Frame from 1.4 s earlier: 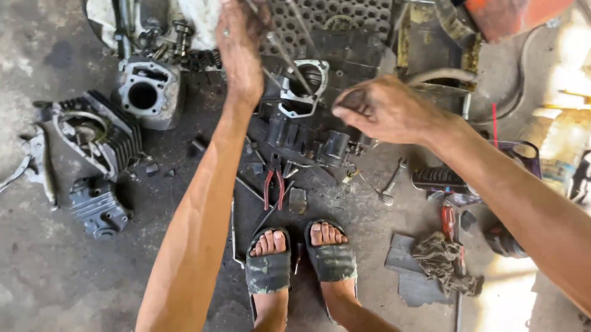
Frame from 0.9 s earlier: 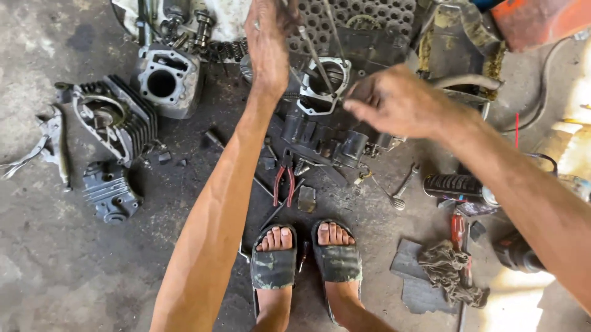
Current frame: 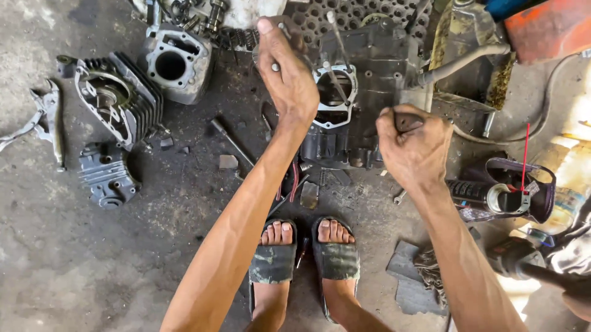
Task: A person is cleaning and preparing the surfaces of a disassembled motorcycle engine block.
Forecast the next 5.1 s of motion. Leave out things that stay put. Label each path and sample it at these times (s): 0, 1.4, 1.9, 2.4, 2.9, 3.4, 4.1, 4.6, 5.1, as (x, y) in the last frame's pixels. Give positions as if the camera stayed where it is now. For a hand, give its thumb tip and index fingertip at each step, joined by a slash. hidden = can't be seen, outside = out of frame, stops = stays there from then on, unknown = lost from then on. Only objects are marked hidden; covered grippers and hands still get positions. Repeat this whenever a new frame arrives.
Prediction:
dark-handled scraper knife: (404, 122) (337, 212) (335, 187) (329, 195) (336, 189) stops
thin steel rod punch: (268, 126) (268, 126) (268, 126) (276, 154) (287, 157) (426, 186) (415, 104) (418, 106) (412, 112)
left hand: (272, 37)/(282, 24) (298, 71)/(293, 27) (260, 150)/(273, 135) (257, 157)/(255, 153) (253, 161)/(259, 158) (333, 208)/(336, 204) (280, 15)/(323, 26) (259, 26)/(307, 45) (259, 25)/(304, 45)
right hand: (389, 111)/(386, 138) (336, 225)/(331, 214) (320, 206)/(326, 193) (321, 224)/(320, 212) (313, 225)/(311, 209) (353, 213)/(341, 211) (383, 115)/(376, 109) (384, 113)/(377, 110) (389, 115)/(383, 112)

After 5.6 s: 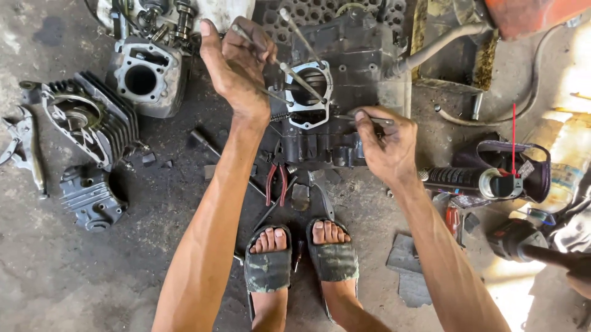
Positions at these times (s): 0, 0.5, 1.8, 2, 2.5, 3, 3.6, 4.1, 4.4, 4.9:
thin steel rod punch: (364, 119) (361, 117) (361, 117) (360, 118) (360, 117) (363, 117) (365, 114) (356, 121) (353, 124) (359, 127)
left hand: (205, 37)/(259, 51) (204, 33)/(259, 50) (207, 41)/(260, 52) (204, 42)/(257, 51) (212, 48)/(261, 52) (216, 47)/(255, 53) (222, 50)/(260, 56) (219, 49)/(260, 58) (229, 55)/(255, 52) (223, 60)/(256, 57)
right hand: (362, 115)/(355, 112) (355, 116)/(351, 112) (355, 112)/(351, 113) (353, 114)/(346, 117) (351, 113)/(348, 112) (356, 119)/(348, 115) (357, 115)/(352, 111) (349, 125)/(344, 122) (345, 127)/(345, 118) (344, 135)/(341, 123)

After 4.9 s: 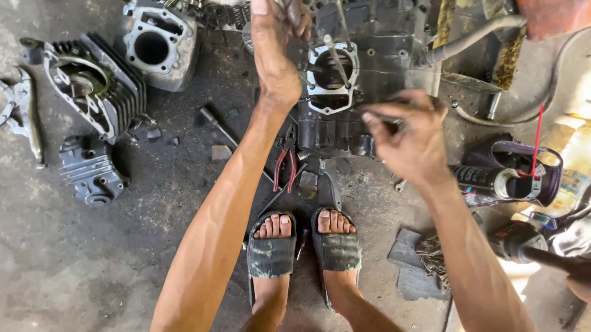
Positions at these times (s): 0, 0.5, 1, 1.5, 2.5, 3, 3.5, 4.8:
thin steel rod punch: (384, 113) (395, 86) (396, 92) (385, 103) (370, 80) (359, 78) (383, 76) (390, 91)
dark engine crankcase with long studs: (363, 76) (367, 71) (375, 73) (385, 71) (379, 78) (376, 83) (364, 82) (363, 83)
left hand: (263, 21)/(294, 24) (259, 7)/(294, 20) (262, 3)/(297, 20) (257, 3)/(301, 14) (270, 14)/(298, 19) (263, 28)/(301, 26) stops
right hand: (368, 120)/(367, 108) (388, 86)/(383, 84) (382, 95)/(379, 94) (376, 97)/(370, 93) (362, 88)/(364, 100) (351, 82)/(367, 107) (370, 80)/(373, 88) (378, 89)/(379, 86)

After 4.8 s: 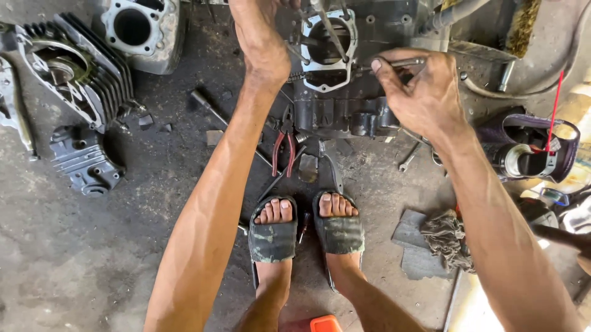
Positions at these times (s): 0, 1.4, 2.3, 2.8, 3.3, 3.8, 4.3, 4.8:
dark-handled scraper knife: (332, 164) (332, 164) (332, 164) (332, 164) (332, 164) (332, 164) (335, 160) (457, 121)
thin steel rod punch: (392, 64) (429, 90) (425, 92) (441, 75) (470, 75) (404, 179) (385, 201) (385, 201)
dark engine crankcase with long studs: (360, 55) (382, 35) (389, 39) (394, 40) (391, 42) (411, 47) (414, 46) (374, 40)
right hand: (379, 62)/(380, 59) (428, 84)/(429, 81) (427, 89)/(424, 92) (438, 83)/(437, 68) (474, 72)/(474, 77) (413, 179)/(409, 180) (336, 171)/(344, 152) (456, 112)/(468, 118)

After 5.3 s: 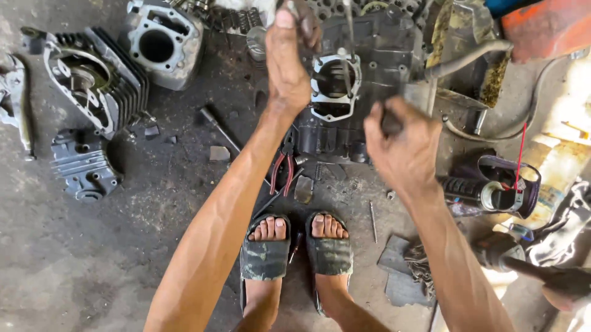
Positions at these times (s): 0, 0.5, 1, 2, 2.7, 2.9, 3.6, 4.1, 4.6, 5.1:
dark-handled scraper knife: (390, 122) (401, 133) (380, 157) (396, 159) (345, 147) (359, 129) (343, 129) (329, 130) (373, 121) (403, 106)
dark engine crankcase with long studs: (364, 87) (346, 89) (353, 91) (357, 93) (348, 98) (350, 96) (353, 95) (355, 96) (356, 101) (357, 101)
left hand: (282, 27)/(311, 37) (282, 22)/(304, 46) (284, 25)/(309, 47) (290, 29)/(309, 46) (294, 38)/(301, 56) (296, 37)/(308, 51) (299, 43)/(314, 61) (300, 39)/(313, 60) (299, 38)/(316, 58) (299, 44)/(316, 60)
right hand: (380, 106)/(375, 120) (387, 118)/(382, 125) (370, 142)/(362, 140) (392, 137)/(381, 137) (355, 155)/(347, 147) (359, 142)/(353, 126) (334, 139)/(327, 126) (324, 139)/(322, 129) (364, 132)/(365, 119) (398, 125)/(416, 126)

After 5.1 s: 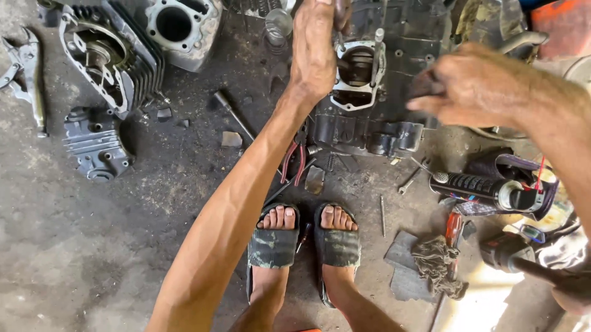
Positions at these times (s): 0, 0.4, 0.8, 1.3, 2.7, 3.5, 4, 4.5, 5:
dark-handled scraper knife: (423, 87) (445, 108) (441, 93) (469, 112) (448, 46) (423, 34) (419, 55) (412, 56) (402, 50)
dark engine crankcase with long studs: (380, 74) (384, 70) (388, 72) (399, 68) (410, 62) (392, 51) (379, 51) (384, 48) (371, 53)
left hand: (324, 6)/(339, 28) (318, 4)/(336, 24) (311, 1)/(334, 21) (312, 1)/(335, 14) outside/(340, 1) outside/(335, 7) outside/(329, 9) outside/(332, 3) outside
right hand: (417, 106)/(436, 109) (432, 108)/(439, 108) (421, 96)/(425, 92) (448, 121)/(446, 128) (427, 38)/(420, 57) (401, 58)/(432, 65) (400, 67)/(394, 61) (388, 73)/(384, 69) (383, 73)/(394, 76)

